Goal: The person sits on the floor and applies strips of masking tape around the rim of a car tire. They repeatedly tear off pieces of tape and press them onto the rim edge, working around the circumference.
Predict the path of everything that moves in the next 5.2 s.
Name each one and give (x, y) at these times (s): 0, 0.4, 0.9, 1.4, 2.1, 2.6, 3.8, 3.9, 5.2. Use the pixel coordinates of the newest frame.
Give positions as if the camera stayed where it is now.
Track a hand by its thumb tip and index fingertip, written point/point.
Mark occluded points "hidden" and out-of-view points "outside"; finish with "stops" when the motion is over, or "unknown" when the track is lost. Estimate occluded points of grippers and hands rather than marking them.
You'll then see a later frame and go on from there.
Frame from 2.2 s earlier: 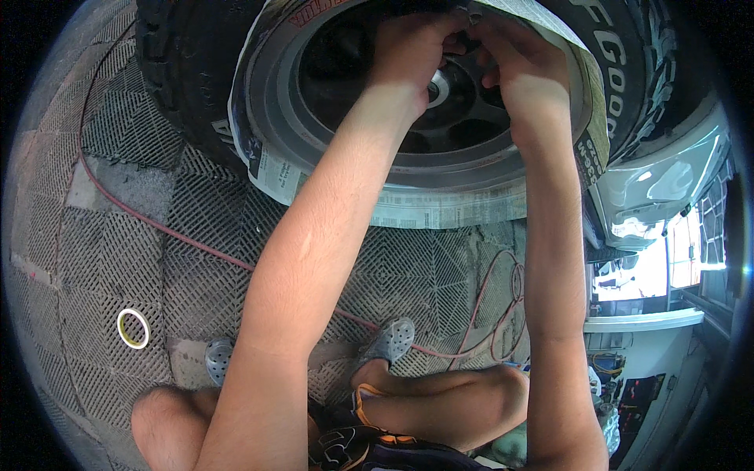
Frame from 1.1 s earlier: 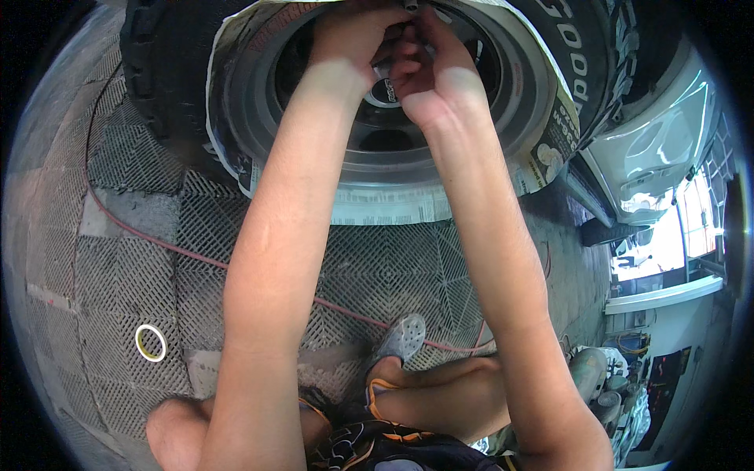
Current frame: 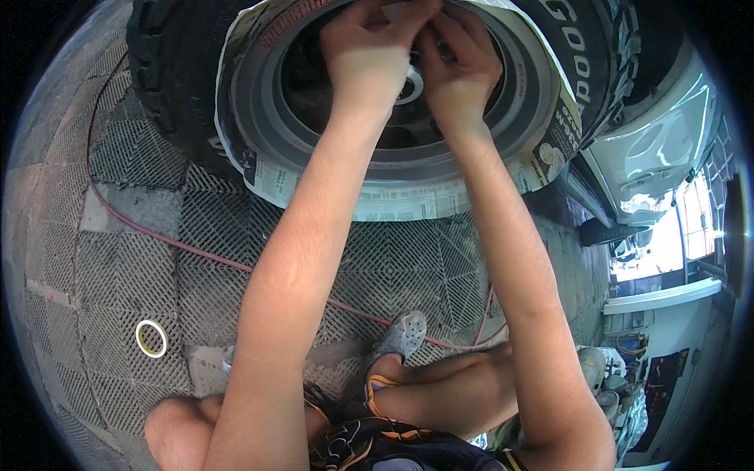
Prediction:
left hand: (419, 6)/(409, 5) (398, 9)/(401, 10) (407, 7)/(413, 14) (397, 10)/(406, 17) (386, 17)/(399, 16) (398, 66)/(410, 64) (381, 60)/(379, 50) (375, 58)/(373, 50) (250, 303)/(260, 290)
right hand: (427, 24)/(430, 8) (437, 14)/(421, 12) (437, 14)/(431, 9) (420, 11)/(429, 9) (412, 0)/(425, 16) (405, 18)/(427, 18) (419, 43)/(423, 38) (419, 70)/(418, 56) outside

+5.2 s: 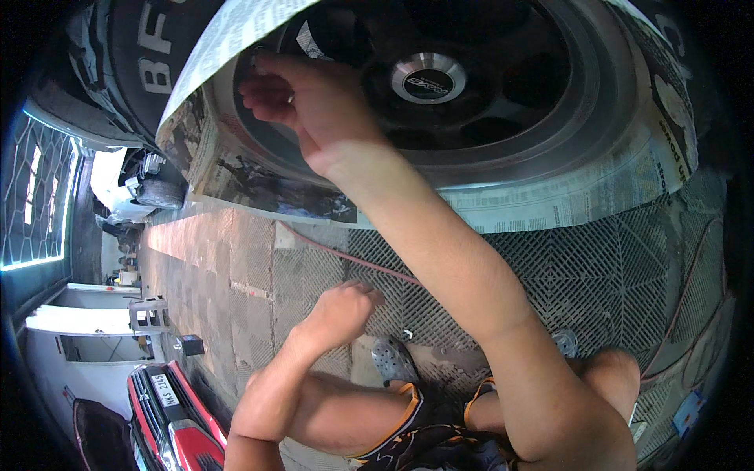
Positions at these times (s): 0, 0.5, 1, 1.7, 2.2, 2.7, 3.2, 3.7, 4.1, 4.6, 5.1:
small piece of masking tape: hidden hidden (260, 68) (259, 69) (257, 61) (261, 60) (264, 59) (264, 207) (274, 211) (267, 213) (270, 200)
left hand: (362, 314)/(376, 304) (371, 316)/(387, 303) (369, 314)/(378, 305) (368, 313)/(376, 305) (365, 313)/(375, 304) (356, 325)/(367, 315) (356, 325)/(366, 315) (273, 217)/(261, 201) (264, 215)/(255, 199) (264, 221)/(259, 207) (266, 206)/(260, 194)
right hand: (264, 59)/(253, 67) (255, 58)/(245, 65) (270, 50)/(252, 58) (270, 59)/(263, 61) (256, 67)/(248, 72) (279, 74)/(269, 58) (281, 58)/(278, 41) (269, 210)/(271, 199) (280, 207)/(275, 195) (273, 214)/(271, 205) (265, 189)/(272, 181)

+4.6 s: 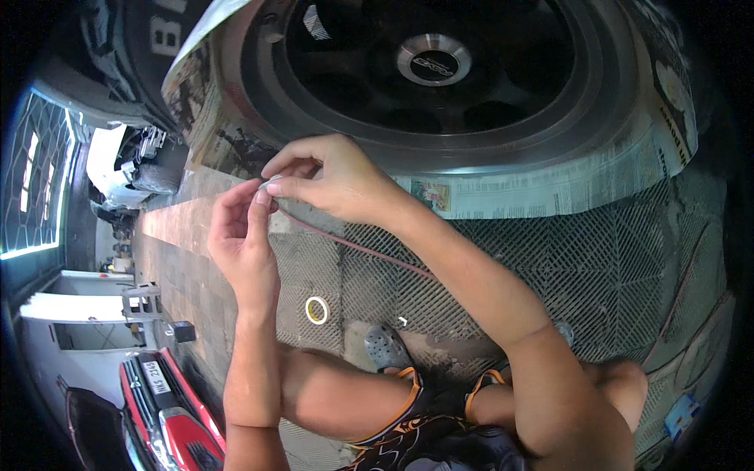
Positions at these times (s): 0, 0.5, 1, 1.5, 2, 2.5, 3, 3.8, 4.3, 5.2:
roll of masking tape: (316, 310) (316, 310) (316, 310) (321, 305) (262, 266) (259, 229) (271, 250) (252, 248) (248, 237) (251, 242)
left hand: (263, 194)/(259, 180) (267, 177)/(261, 166) (274, 238)/(280, 220) (334, 313)/(328, 307) (256, 265)/(264, 266) (262, 237)/(273, 229) (251, 243)/(267, 235) (248, 248)/(255, 233) (266, 249)/(260, 217) (272, 255)/(262, 228)
right hand: (273, 187)/(271, 178) (266, 159)/(274, 154) (303, 227)/(289, 216) (353, 298)/(362, 292) (358, 300)/(366, 290) (351, 283)/(355, 277) (310, 263)/(309, 261) (314, 284)/(316, 275) (275, 242)/(271, 234) (274, 245)/(272, 240)

